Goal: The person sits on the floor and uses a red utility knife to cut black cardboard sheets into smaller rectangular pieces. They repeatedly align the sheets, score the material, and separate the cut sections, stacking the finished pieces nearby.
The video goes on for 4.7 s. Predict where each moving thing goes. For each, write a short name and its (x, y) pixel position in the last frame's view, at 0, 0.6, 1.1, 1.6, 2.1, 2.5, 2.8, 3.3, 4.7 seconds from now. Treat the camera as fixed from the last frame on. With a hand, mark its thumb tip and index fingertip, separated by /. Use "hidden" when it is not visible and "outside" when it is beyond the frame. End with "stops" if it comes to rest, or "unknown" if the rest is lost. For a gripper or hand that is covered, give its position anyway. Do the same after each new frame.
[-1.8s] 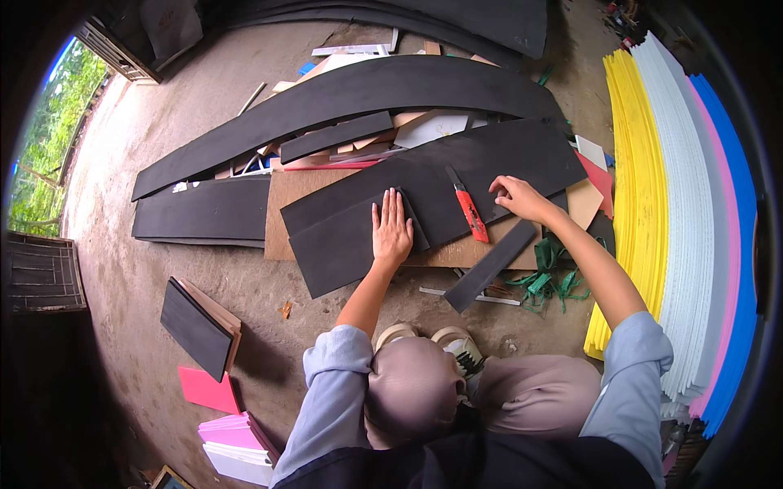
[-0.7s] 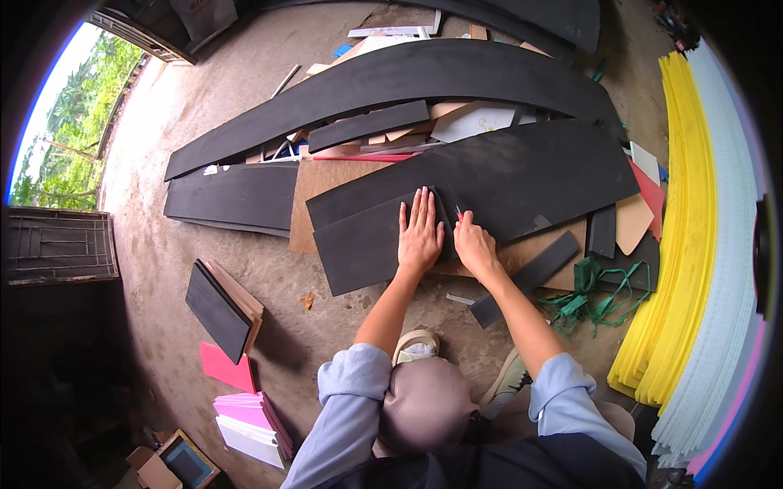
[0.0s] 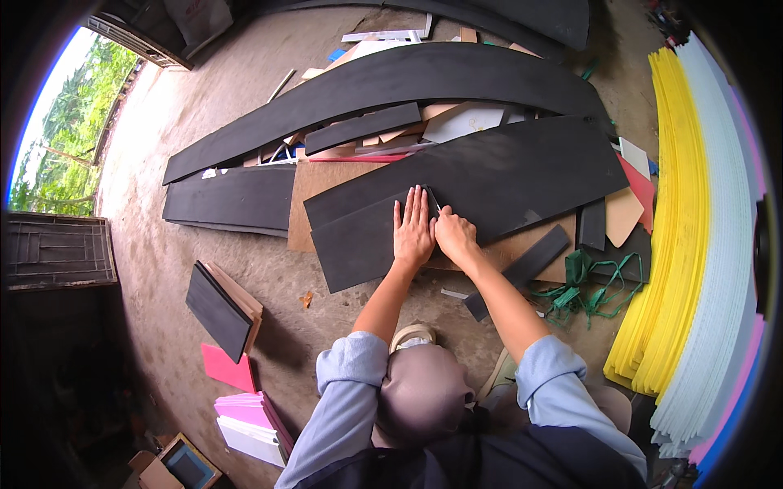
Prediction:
red utility knife: (442, 213) (468, 281) (481, 225) (474, 208) (474, 208) (474, 208) (473, 208) (473, 208) (446, 207)
small black rectangular template: (372, 240) (372, 240) (379, 236) (379, 233) (376, 222) (374, 214) (373, 208) stops
left hand: (433, 219)/(423, 192) (433, 217)/(423, 190) (441, 235)/(424, 207) (432, 259)/(416, 214) unknown
right hand: (442, 216)/(448, 218) (465, 282)/(471, 284) (471, 222)/(481, 229) (458, 201)/(467, 208) (459, 202)/(467, 209) (459, 203)/(468, 210) (460, 202)/(467, 209) (459, 203)/(466, 209) (434, 213)/(438, 217)

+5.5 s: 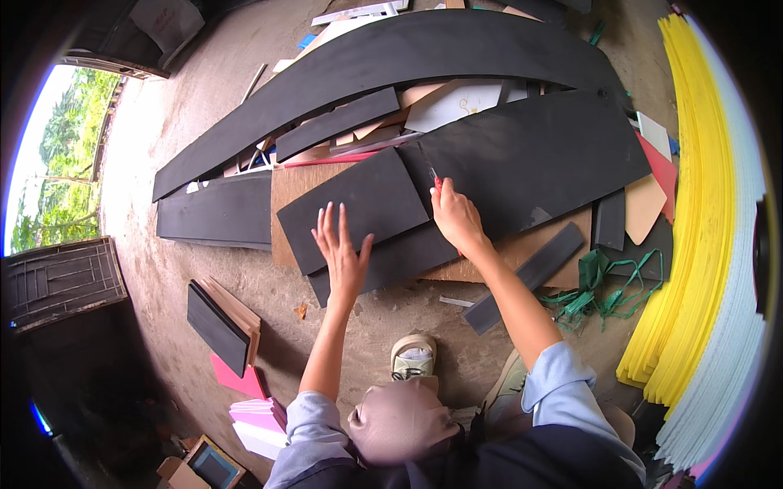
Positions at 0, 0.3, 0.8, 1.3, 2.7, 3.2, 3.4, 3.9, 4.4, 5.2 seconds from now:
red utility knife: (439, 187) (419, 174) (427, 178) (469, 275) (445, 189) (513, 156) (544, 161) (474, 235) (474, 241) (480, 253)
small black rectangular template: (354, 209) (252, 224) stops
large black sheet: (475, 180) (475, 180) (475, 180) (475, 180) (475, 187) (482, 160) (491, 142) (484, 169) (486, 175) (489, 177)
left hand: (370, 237)/(343, 206) (416, 219)/(390, 181) (424, 224)/(395, 178) (421, 219)/(394, 173) (406, 202)/(378, 145) (411, 170)/(392, 147) (414, 163)/(392, 140) (431, 210)/(418, 192) (436, 219)/(426, 200) (437, 224)/(429, 208)
right hand: (434, 189)/(444, 187) (417, 179)/(426, 175) (417, 172)/(428, 170) (464, 278)/(473, 276) (441, 192)/(451, 191) (506, 167)/(517, 163) (537, 173)/(548, 169) (472, 247)/(489, 242) (473, 252)/(489, 247) (469, 249)/(484, 245)

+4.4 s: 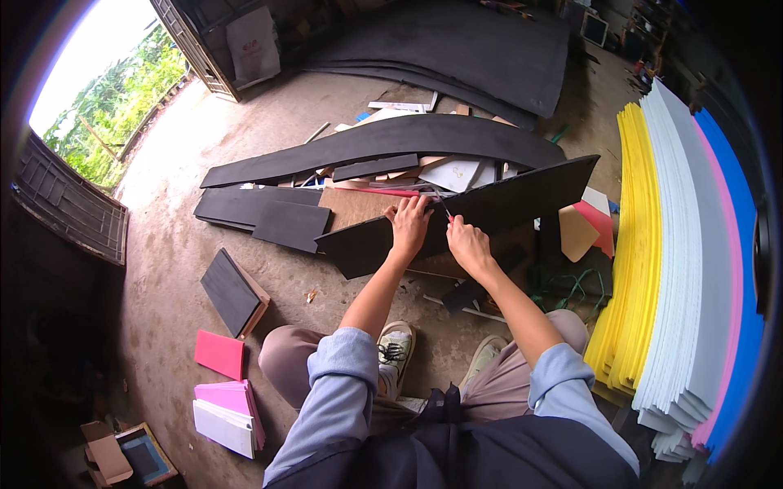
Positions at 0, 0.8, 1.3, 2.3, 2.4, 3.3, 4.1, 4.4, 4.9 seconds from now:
red utility knife: (450, 220) (451, 227) (451, 240) (482, 261) (493, 245) (389, 214) (424, 218) (421, 215) (441, 228)
small black rectangular template: (291, 225) (291, 225) (291, 225) (291, 225) (291, 225) (291, 225) (290, 232) (290, 222) (370, 237)
large black sheet: (462, 216) (464, 218) (458, 227) (515, 196) stops
squarish black sheet piece: hidden hidden hidden (379, 231) (383, 219) (337, 187) (383, 240) (383, 235) (386, 234)
left hand: (431, 212)/(427, 199) (431, 212)/(428, 202) (431, 214)/(430, 205) (414, 203)/(409, 190) (394, 182)/(387, 169) (344, 222)/(325, 225) (303, 252)/(293, 261) (295, 247)/(291, 250) (366, 277)/(356, 271)
right hand: (449, 225)/(459, 227) (448, 223)/(456, 227) (449, 234)/(453, 234) (481, 263)/(485, 266) (493, 246)/(496, 254) (370, 197)/(378, 198) (428, 238)/(430, 230) (428, 224)/(432, 218) (448, 245)/(458, 231)

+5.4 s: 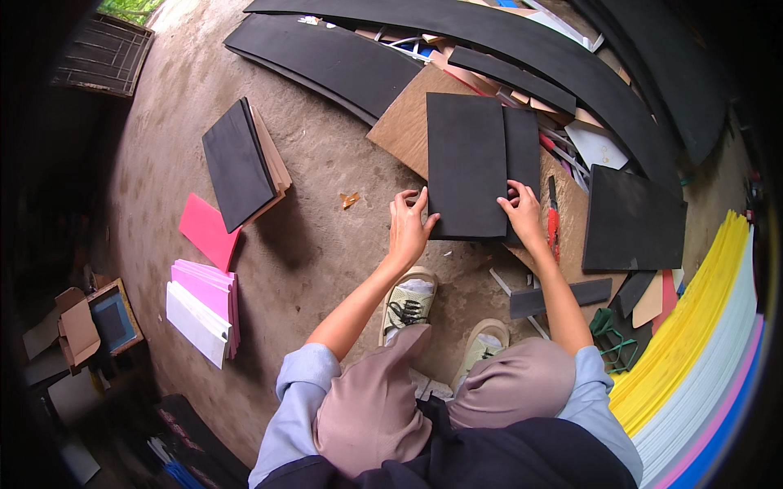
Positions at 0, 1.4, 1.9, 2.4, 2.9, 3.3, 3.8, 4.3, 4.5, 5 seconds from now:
red utility knife: (553, 220) (553, 220) (553, 220) (553, 220) (553, 220) (553, 220) (553, 220) (549, 214) (555, 223) (515, 147)
left hand: (434, 214)/(424, 186) (432, 217)/(429, 191) (433, 217)/(423, 188) (446, 158)/(422, 111) (435, 151)/(464, 90) (468, 246)/(483, 199) (473, 210)/(473, 171) (489, 177)/(486, 145) (491, 169)/(489, 139) (493, 171)/(493, 140)
right hand: (501, 200)/(509, 182) (507, 208)/(511, 188) (501, 201)/(512, 187) (499, 202)/(511, 188) (493, 202)/(505, 190) (533, 199)/(536, 192) (603, 255)/(607, 248) (541, 234)/(558, 212) (546, 228)/(562, 212) (508, 149)/(516, 152)

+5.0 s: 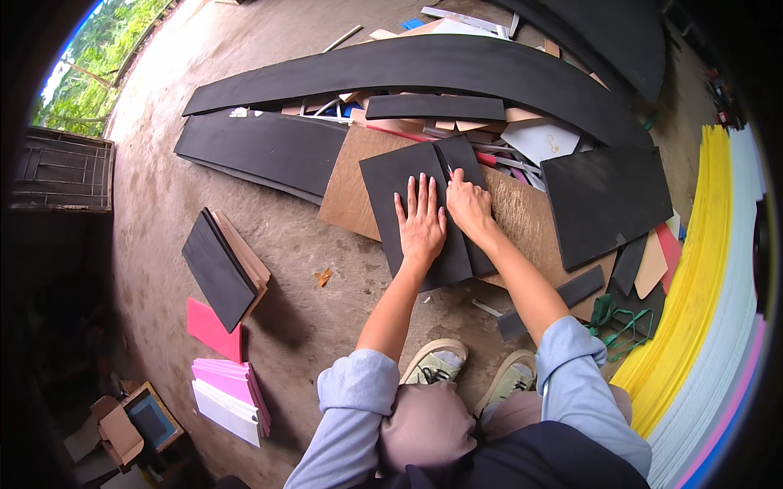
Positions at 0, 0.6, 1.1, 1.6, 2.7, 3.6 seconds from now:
red utility knife: (454, 180) (458, 207) (483, 315) (444, 169) (481, 231) (474, 276)
right hand: (450, 182)/(460, 181) (454, 207)/(462, 208) (481, 321)/(489, 319) (442, 174)/(450, 173) (476, 233)/(484, 232) (471, 279)/(479, 277)

